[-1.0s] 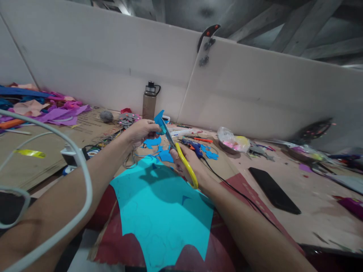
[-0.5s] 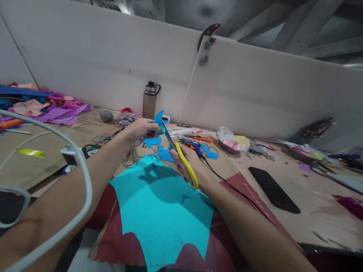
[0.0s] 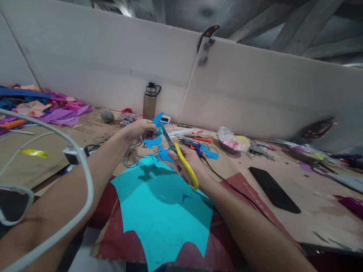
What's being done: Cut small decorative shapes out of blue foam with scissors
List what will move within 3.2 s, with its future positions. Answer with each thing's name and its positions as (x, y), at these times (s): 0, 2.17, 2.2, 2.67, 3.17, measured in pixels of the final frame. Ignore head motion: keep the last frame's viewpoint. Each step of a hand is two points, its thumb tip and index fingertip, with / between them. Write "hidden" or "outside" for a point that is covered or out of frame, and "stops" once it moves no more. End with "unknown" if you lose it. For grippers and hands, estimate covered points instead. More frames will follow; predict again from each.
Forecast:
scissors with yellow and red handles: (176, 150) hidden hidden hidden (194, 142)
small blue foam piece: (159, 122) (186, 138) (187, 138) (189, 137) (175, 131)
left hand: (160, 132)/(156, 129) (181, 147)/(175, 148) (184, 145)/(176, 147) (188, 143)/(177, 148) (172, 136)/(165, 137)

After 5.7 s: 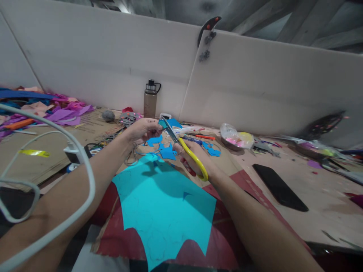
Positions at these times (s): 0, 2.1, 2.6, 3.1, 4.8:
scissors with yellow and red handles: hidden (199, 134) (192, 139) (185, 144) hidden
small blue foam piece: (167, 123) (182, 140) (181, 141) (173, 126) (171, 124)
left hand: (164, 129)/(158, 130) (187, 141)/(179, 144) (183, 142)/(177, 144) (174, 128)/(170, 128) (170, 125)/(168, 126)

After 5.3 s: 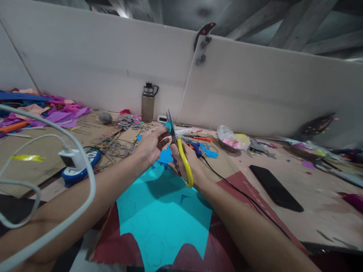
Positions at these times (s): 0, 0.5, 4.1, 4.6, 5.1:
small blue foam piece: (168, 126) (168, 127) (164, 127) (161, 127) (158, 130)
left hand: (167, 128)/(165, 129) (167, 127)/(165, 128) (164, 128)/(160, 129) (161, 129)/(159, 129) (158, 132)/(153, 129)

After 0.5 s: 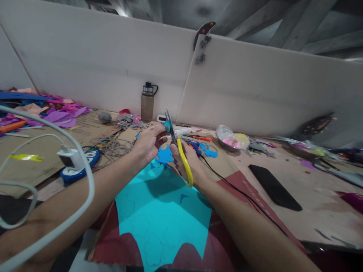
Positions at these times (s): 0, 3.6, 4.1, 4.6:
small blue foam piece: (167, 126) (163, 127) (161, 127) (157, 129)
left hand: (167, 127)/(164, 127) (163, 128)/(159, 128) (161, 129)/(158, 128) (157, 131)/(153, 129)

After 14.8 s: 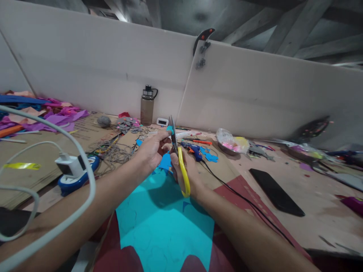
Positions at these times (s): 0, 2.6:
small blue foam piece: (170, 130) (176, 138)
left hand: (171, 132)/(168, 133) (179, 139)/(172, 141)

